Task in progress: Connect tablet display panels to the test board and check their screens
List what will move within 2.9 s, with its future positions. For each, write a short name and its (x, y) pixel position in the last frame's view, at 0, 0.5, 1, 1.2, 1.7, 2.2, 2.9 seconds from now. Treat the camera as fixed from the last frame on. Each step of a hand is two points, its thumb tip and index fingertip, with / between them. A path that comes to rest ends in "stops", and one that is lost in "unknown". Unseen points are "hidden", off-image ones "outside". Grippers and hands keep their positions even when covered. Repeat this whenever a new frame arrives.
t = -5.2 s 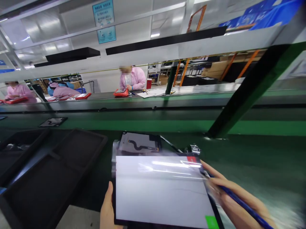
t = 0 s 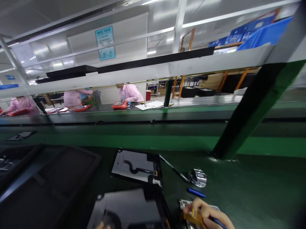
tablet display panel: hidden (139, 132) (127, 135) stops
tablet display panel: (137, 167) (137, 167) (141, 183) (143, 220) outside (141, 227) (139, 225)
blue pen: hidden hidden (228, 227) outside outside outside outside
orange flex cable: hidden hidden (190, 213) (188, 213) (167, 206) (163, 214) (171, 218)

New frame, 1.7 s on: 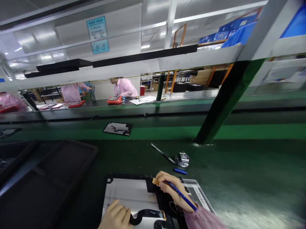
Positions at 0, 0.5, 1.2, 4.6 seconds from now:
tablet display panel: (133, 205) (134, 199) (133, 199) (135, 181)
blue pen: (182, 195) (178, 200) (176, 205) (182, 212)
orange flex cable: (156, 183) (153, 189) (159, 192) hidden
left hand: (135, 221)/(134, 212) (146, 188)/(148, 197) (150, 195)/(151, 206) (112, 178)/(107, 163)
right hand: (158, 182)/(159, 188) (155, 185)/(157, 194) (154, 189)/(160, 198) (161, 190)/(170, 167)

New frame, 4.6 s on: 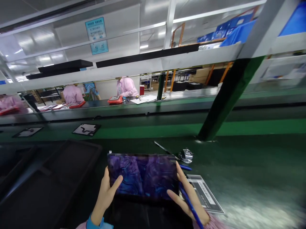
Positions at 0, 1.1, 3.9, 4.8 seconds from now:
tablet display panel: (143, 176) (147, 204) (151, 194) (161, 204)
blue pen: (190, 205) (224, 228) (210, 203) (263, 226)
clear protective film: hidden hidden (151, 192) (179, 138)
left hand: (119, 174)/(113, 160) (108, 170)/(113, 170) unknown
right hand: (168, 185)/(176, 162) (191, 203)/(183, 177) (181, 180)/(184, 190) (216, 183)/(218, 183)

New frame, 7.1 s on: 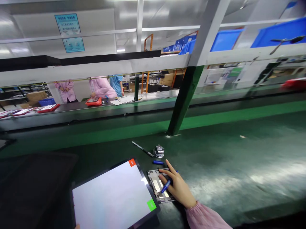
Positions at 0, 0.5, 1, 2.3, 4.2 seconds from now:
tablet display panel: hidden hidden outside outside (88, 137)
blue pen: (167, 184) (183, 223) (174, 224) (156, 220) (171, 179)
orange flex cable: hidden (140, 188) (140, 188) hidden (152, 176)
right hand: (160, 175)/(158, 172) (160, 212)/(157, 210) (163, 223)/(155, 220) (143, 205)/(131, 200) (158, 172)/(159, 180)

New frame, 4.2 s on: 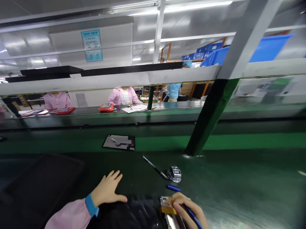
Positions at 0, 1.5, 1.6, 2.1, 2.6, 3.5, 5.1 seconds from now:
blue pen: (193, 216) outside outside outside outside outside outside
orange flex cable: (167, 207) (157, 217) (149, 217) (148, 224) (147, 227) hidden (153, 213)
left hand: (127, 190)/(124, 170) outside/(123, 218) (123, 227)/(128, 217) (138, 219)/(134, 227) (139, 224)/(136, 224) (140, 228)/outside (130, 225)/(122, 202)
right hand: (174, 202)/(175, 211) (158, 211)/(159, 223) (152, 214)/(153, 224) (148, 216)/outside (147, 219)/outside (145, 223)/outside (171, 203)/(168, 197)

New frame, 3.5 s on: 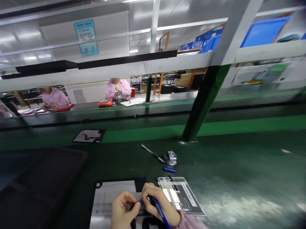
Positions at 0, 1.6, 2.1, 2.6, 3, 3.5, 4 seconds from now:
tablet display panel: (122, 206) (124, 209) (120, 199) (117, 190) (114, 184) (116, 183) (118, 193)
blue pen: (161, 212) (177, 202) (178, 201) (187, 213) (155, 204) (151, 204) (156, 215)
left hand: (140, 203)/(135, 204) (130, 199)/(123, 184) unknown
right hand: (143, 198)/(148, 204) (166, 181)/(163, 177) (170, 182)/(168, 176) (167, 187)/(165, 176) (146, 182)/(143, 169) (144, 188)/(144, 170) (148, 203)/(148, 176)

